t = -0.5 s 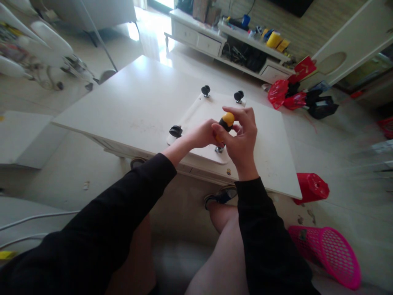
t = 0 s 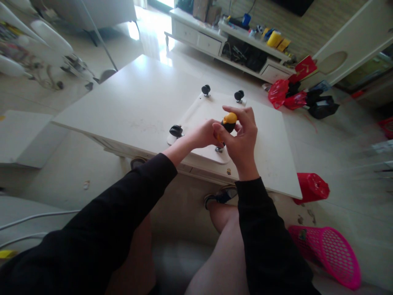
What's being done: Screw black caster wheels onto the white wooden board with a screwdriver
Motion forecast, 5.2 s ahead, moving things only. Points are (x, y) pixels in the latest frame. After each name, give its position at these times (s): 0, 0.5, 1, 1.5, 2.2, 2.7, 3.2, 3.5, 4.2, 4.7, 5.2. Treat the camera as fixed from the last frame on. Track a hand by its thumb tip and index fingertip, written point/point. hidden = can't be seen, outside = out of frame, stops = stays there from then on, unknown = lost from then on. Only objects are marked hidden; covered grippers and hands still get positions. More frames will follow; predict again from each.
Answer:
yellow and black screwdriver: (226, 126) (230, 131) (254, 124) (242, 122) (243, 122) (245, 123) (241, 125) (240, 124) (238, 122) (239, 123) (252, 124)
right hand: (216, 124)/(224, 108) (219, 122)/(228, 107) (250, 116)/(271, 105) (233, 119)/(251, 108) (235, 118)/(254, 109) (237, 118)/(256, 109) (232, 121)/(249, 111) (232, 119)/(251, 111) (229, 117)/(247, 111) (232, 117)/(249, 110) (247, 117)/(272, 106)

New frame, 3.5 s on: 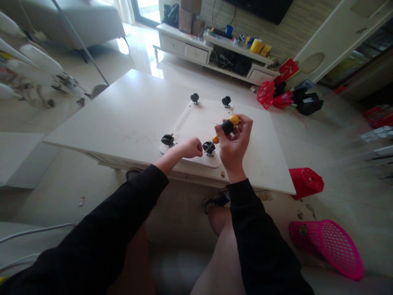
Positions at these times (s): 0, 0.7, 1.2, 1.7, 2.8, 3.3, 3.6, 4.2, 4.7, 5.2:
yellow and black screwdriver: (224, 130) (222, 128) (223, 129) (234, 130) (217, 132) (216, 133) (214, 131) (208, 130) (211, 132) (214, 131)
right hand: (215, 127)/(232, 118) (214, 125)/(230, 118) (216, 124)/(231, 116) (228, 124)/(250, 113) (206, 133)/(221, 116) (204, 135)/(218, 117) (203, 135)/(216, 115) (211, 132)/(209, 114) (216, 127)/(214, 117) (219, 126)/(215, 117)

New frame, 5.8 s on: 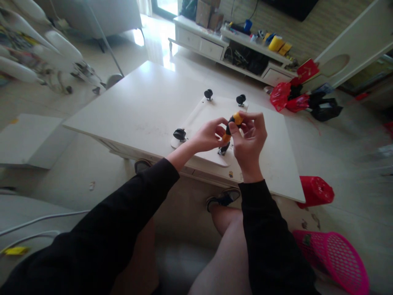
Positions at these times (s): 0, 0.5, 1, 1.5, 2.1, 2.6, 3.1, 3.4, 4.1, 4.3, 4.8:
yellow and black screwdriver: (230, 129) (229, 128) (229, 127) (229, 127) (230, 127) (228, 126) (243, 122) (272, 121) (243, 119) (238, 118) (230, 117)
left hand: (229, 145)/(230, 130) (228, 143)/(230, 128) (228, 142)/(229, 128) (228, 142)/(228, 127) (227, 142)/(228, 128) (228, 142)/(231, 126) (212, 145)/(225, 132) (213, 151)/(223, 139) (218, 170)/(220, 156) (220, 175)/(223, 159) (227, 170)/(232, 167)
right hand: (230, 125)/(237, 115) (228, 126)/(236, 116) (233, 125)/(236, 114) (231, 126)/(236, 114) (228, 128)/(236, 114) (227, 127)/(234, 114) (249, 120)/(263, 109) (286, 120)/(307, 112) (246, 117)/(260, 107) (239, 117)/(254, 106) (232, 113)/(245, 101)

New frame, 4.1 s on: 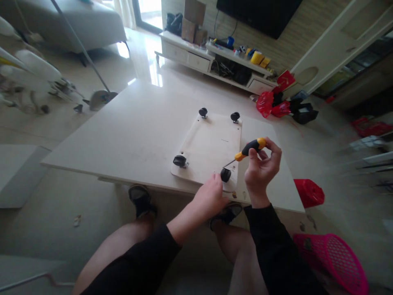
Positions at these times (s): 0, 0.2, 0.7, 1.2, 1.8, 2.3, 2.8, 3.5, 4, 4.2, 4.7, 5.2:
yellow and black screwdriver: (247, 151) (242, 149) (234, 148) (231, 149) (230, 149) (237, 148) (238, 149) (237, 151) (235, 150) (237, 149) (238, 148) (236, 150)
left hand: (225, 198)/(224, 181) (227, 205)/(228, 185) (235, 200)/(238, 194) (236, 200)/(239, 197) (236, 201)/(238, 198) (235, 203)/(237, 197) (234, 199)/(236, 195) (239, 200)/(240, 198) (238, 201)/(239, 199) (239, 204)/(237, 199) (241, 206)/(238, 200) (240, 207)/(238, 200)
right hand: (250, 149)/(263, 139) (243, 148)/(256, 138) (236, 146)/(249, 134) (231, 151)/(245, 135) (232, 151)/(240, 134) (240, 148)/(251, 134) (243, 149)/(253, 135) (232, 148)/(247, 139) (233, 147)/(250, 137) (237, 150)/(252, 135) (239, 151)/(253, 133) (232, 149)/(249, 139)

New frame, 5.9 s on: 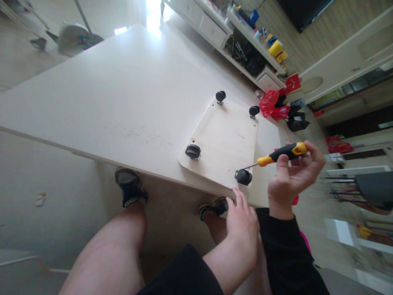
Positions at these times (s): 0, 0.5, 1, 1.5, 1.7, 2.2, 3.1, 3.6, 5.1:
black caster wheel: (244, 176) (244, 176) (244, 176) (244, 176) (245, 177) (251, 178) (242, 176) (246, 177) (260, 182)
left hand: (252, 212)/(246, 203) (252, 212)/(246, 203) (253, 212)/(246, 203) (251, 209)/(246, 202) (231, 187)/(231, 188) (241, 190)/(243, 180) (225, 169)/(231, 168) stops
right hand: (279, 156)/(304, 145) (279, 156)/(304, 145) (271, 155)/(299, 147) (277, 154)/(300, 147) (280, 152)/(298, 142) (275, 150)/(292, 139) (275, 154)/(291, 138) (275, 152)/(286, 141) unknown

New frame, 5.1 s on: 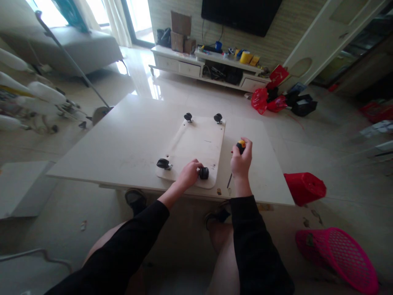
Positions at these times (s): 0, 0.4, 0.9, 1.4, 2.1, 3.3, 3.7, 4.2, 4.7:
yellow and black screwdriver: hidden (224, 162) (222, 162) (217, 163) (206, 168) (221, 182) (231, 157) (229, 152) (224, 151)
white wooden board: (194, 151) (194, 151) (194, 151) (194, 152) (178, 150) (194, 154) stops
black caster wheel: (203, 173) (203, 173) (202, 173) (152, 162) stops
small metal screw: hidden hidden hidden hidden hidden hidden (179, 160) (189, 164) (185, 164)
left hand: (196, 172)/(204, 171) (195, 170)/(203, 170) (195, 170)/(204, 171) (180, 161)/(180, 162) (150, 163)/(147, 165) (159, 148)/(159, 150) (177, 159)/(177, 159) (187, 165)/(186, 165) (183, 165)/(184, 158)

